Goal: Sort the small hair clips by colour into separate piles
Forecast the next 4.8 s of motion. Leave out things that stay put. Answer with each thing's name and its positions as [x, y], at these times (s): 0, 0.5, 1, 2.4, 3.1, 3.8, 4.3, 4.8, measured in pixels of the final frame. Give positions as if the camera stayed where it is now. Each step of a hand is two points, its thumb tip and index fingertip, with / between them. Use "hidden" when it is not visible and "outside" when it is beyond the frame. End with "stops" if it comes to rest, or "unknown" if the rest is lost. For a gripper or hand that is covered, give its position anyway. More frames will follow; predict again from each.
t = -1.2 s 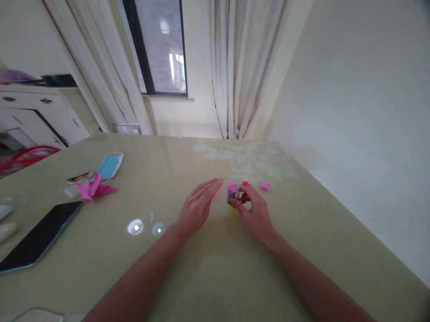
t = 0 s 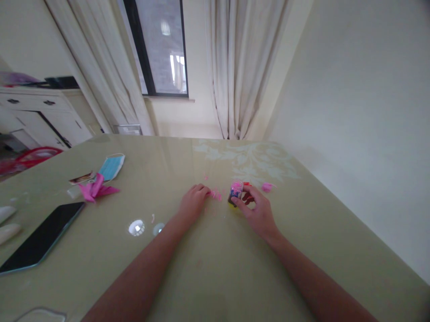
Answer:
glue stick with yellow base: [234, 195] [237, 194] [239, 199] [236, 205] [237, 203] [237, 205] [241, 195] [241, 193]
bunch of pink shreds: [236, 186] [233, 189] [228, 193] [226, 200] [228, 198] [228, 199] [234, 188] [233, 185]
pinch of pink shreds: [212, 193] [210, 186] [222, 194] hidden hidden hidden hidden hidden
left hand: [207, 195]/[210, 195] [210, 187]/[212, 187] [221, 195]/[224, 195] [222, 199]/[222, 199] [219, 198]/[226, 196] [225, 206]/[230, 198] [206, 191]/[206, 181] [209, 174]/[210, 170]
right hand: [234, 196]/[237, 191] [235, 197]/[236, 190] [234, 201]/[233, 191] [229, 206]/[229, 196] [229, 204]/[229, 194] [228, 206]/[227, 195] [234, 195]/[236, 187] [233, 192]/[236, 185]

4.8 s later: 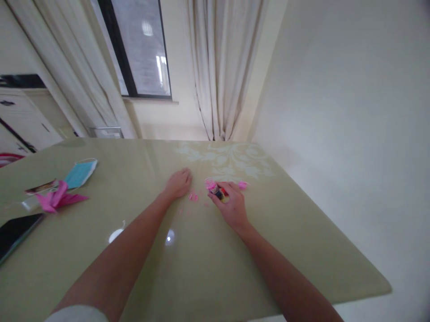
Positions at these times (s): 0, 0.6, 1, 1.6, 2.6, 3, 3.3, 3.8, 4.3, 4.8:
glue stick with yellow base: [218, 192] [218, 193] [219, 192] [219, 195] [216, 201] [216, 200] [216, 199] [216, 199] [217, 198] [217, 193]
bunch of pink shreds: [210, 185] [211, 186] [211, 185] [212, 187] [206, 198] [206, 196] [206, 195] [206, 193] [207, 192] [211, 188]
pinch of pink shreds: [193, 197] [198, 200] [198, 201] [196, 205] [203, 198] [200, 195] hidden hidden hidden hidden
left hand: [190, 176]/[192, 172] [195, 198]/[202, 197] [192, 192]/[196, 191] [197, 201]/[197, 206] [202, 197]/[202, 196] [200, 195]/[199, 195] [198, 196]/[205, 195] [199, 191]/[200, 187] [196, 196]/[206, 191] [191, 192]/[198, 184]
right hand: [211, 192]/[213, 185] [211, 192]/[214, 185] [211, 193]/[214, 185] [212, 195]/[215, 186] [210, 201]/[209, 193] [210, 201]/[209, 192] [209, 200]/[208, 191] [208, 200]/[209, 190] [209, 199]/[209, 189] [211, 195]/[213, 186]

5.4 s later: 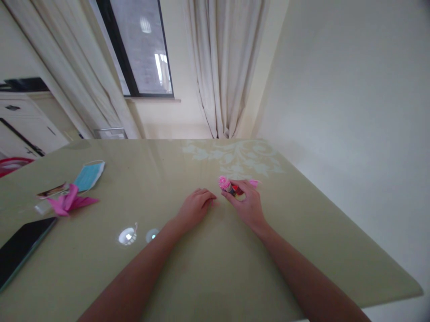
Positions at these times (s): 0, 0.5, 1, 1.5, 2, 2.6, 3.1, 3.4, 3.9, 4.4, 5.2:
glue stick with yellow base: [230, 189] [231, 189] [227, 198] [228, 197] [227, 196] [227, 192] [227, 193] [226, 193] [228, 196] stops
bunch of pink shreds: [224, 182] [225, 183] [218, 194] [218, 193] [217, 191] [221, 186] [221, 187] [221, 188] [218, 192] stops
pinch of pink shreds: hidden hidden hidden hidden hidden [195, 207] [198, 209] [201, 209] [203, 190] [214, 196] hidden
left hand: [211, 200]/[217, 201] [212, 206]/[214, 208] [211, 193]/[214, 195] [210, 197]/[216, 194] [204, 189]/[213, 184] [192, 196]/[195, 201] [199, 204]/[201, 207] [201, 209]/[202, 210] [203, 190]/[204, 192] [212, 195]/[214, 195] [211, 197]/[218, 194]
right hand: [224, 190]/[226, 182] [225, 190]/[227, 182] [221, 200]/[220, 190] [221, 200]/[220, 190] [220, 198]/[219, 188] [221, 195]/[223, 186] [221, 195]/[223, 187] [221, 196]/[223, 187] [223, 198]/[222, 189] stops

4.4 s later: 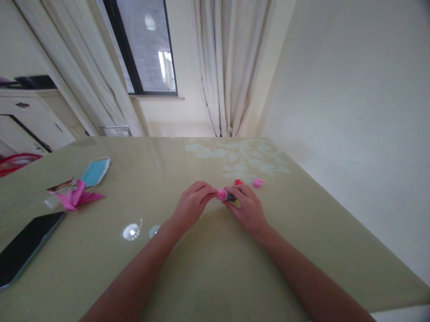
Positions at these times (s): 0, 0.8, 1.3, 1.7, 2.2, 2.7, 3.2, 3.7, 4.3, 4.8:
bunch of pink shreds: [222, 194] [223, 193] [223, 192] [220, 194] [221, 192] [230, 183] [230, 183] [229, 183] stops
left hand: [216, 194]/[218, 194] [215, 195]/[222, 193] [219, 200]/[223, 190] [221, 199]/[221, 193] [221, 199]/[220, 193] [211, 197]/[210, 200] [200, 210]/[202, 210] [199, 210]/[199, 212] [150, 214]/[147, 215] [147, 217]/[143, 221]
right hand: [225, 199]/[223, 191] [225, 198]/[223, 189] [223, 199]/[223, 189] [221, 201]/[220, 191] [222, 200]/[221, 190] [228, 190]/[231, 183] stops

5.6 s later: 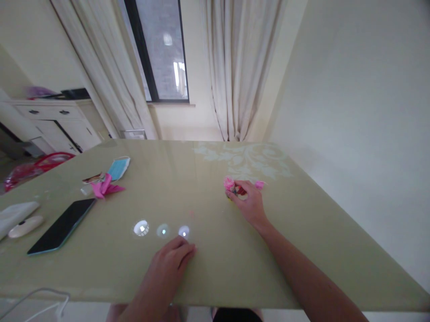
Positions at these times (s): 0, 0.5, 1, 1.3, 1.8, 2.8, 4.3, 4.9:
glue stick with yellow base: [230, 191] [230, 191] [228, 194] [230, 197] [230, 200] [211, 198] [209, 198] [208, 199]
bunch of pink shreds: [229, 183] [226, 185] [222, 189] [222, 194] [221, 196] [217, 194] stops
left hand: [192, 249]/[198, 254] [192, 209]/[194, 215] [206, 201]/[206, 203] [217, 188]/[219, 194] [212, 196]/[220, 194] [219, 199]/[219, 188] [218, 197]/[218, 184] [218, 197]/[216, 185]
right hand: [228, 190]/[230, 184] [226, 191]/[228, 186] [222, 197]/[223, 188] [223, 199]/[222, 190] [223, 202]/[222, 192] [222, 206]/[219, 191] [245, 190]/[238, 185] [247, 184]/[243, 183]

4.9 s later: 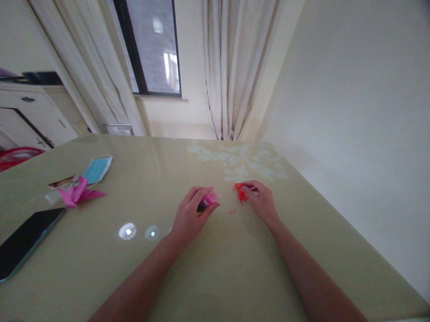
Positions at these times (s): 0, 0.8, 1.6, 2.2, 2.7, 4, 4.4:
glue stick with yellow base: [204, 205] [209, 210] [209, 209] [208, 209] [209, 209] [211, 211] [213, 214]
bunch of pink shreds: [210, 198] [216, 206] [216, 206] [215, 203] [215, 203] hidden hidden
pinch of red shreds: [242, 194] [224, 201] [220, 203] [220, 198] [221, 199] [220, 205] [223, 208]
pinch of red shreds: hidden hidden hidden [241, 195] [240, 196] [226, 204] [227, 206]
left hand: [215, 202]/[213, 189] [221, 210]/[221, 194] [220, 210]/[221, 195] [219, 207]/[218, 192] [221, 208]/[219, 193] [223, 214]/[224, 200] [225, 217]/[226, 201]
right hand: [244, 186]/[240, 186] [225, 200]/[226, 199] [226, 201]/[224, 201] [245, 189]/[239, 186] [242, 195]/[239, 197] [225, 204]/[225, 207] [224, 206]/[228, 208]

